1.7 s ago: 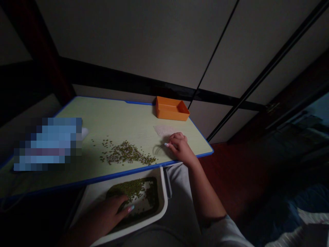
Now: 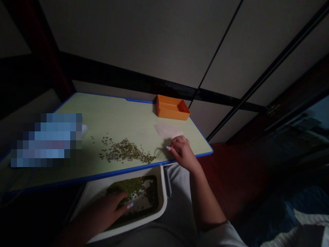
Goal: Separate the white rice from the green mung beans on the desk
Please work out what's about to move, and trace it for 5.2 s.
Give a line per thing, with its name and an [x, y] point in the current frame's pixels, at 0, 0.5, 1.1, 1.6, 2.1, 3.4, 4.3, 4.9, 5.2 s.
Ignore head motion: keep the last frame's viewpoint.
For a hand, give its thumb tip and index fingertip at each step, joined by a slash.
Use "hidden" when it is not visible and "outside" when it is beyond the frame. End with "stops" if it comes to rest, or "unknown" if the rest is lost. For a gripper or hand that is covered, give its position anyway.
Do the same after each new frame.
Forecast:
small clear plastic scoop: [160, 152] [162, 150] [162, 142] [158, 149] [159, 152] [156, 149] [155, 146] [154, 146] [154, 148]
right hand: [168, 147]/[170, 153] [170, 145]/[172, 150] [170, 139]/[170, 144] [165, 145]/[168, 149] [166, 148]/[168, 153] [164, 145]/[166, 150] [164, 142]/[165, 148] [162, 142]/[164, 148] [162, 144]/[164, 150]

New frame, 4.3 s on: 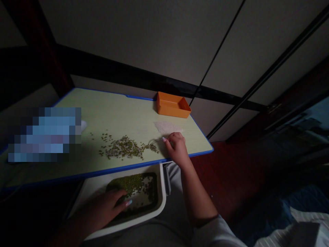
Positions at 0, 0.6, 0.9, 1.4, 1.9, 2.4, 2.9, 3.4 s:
small clear plastic scoop: [155, 143] [154, 144] [154, 146] [158, 150] [150, 152] [151, 149] [149, 151] [148, 148]
right hand: [164, 139]/[165, 145] [162, 140]/[164, 146] [162, 142]/[165, 148] [165, 147]/[168, 152] [156, 148]/[161, 153] [159, 146]/[161, 151] [156, 148]/[160, 153] [155, 146]/[160, 151]

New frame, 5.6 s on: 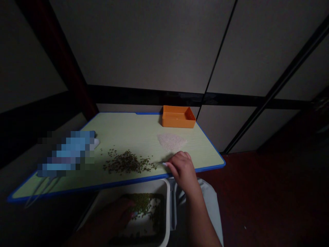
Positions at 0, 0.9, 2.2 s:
small clear plastic scoop: [157, 165] [154, 174] [155, 166]
right hand: [164, 162]/[167, 168] [161, 168]/[165, 175] [160, 167]/[162, 171]

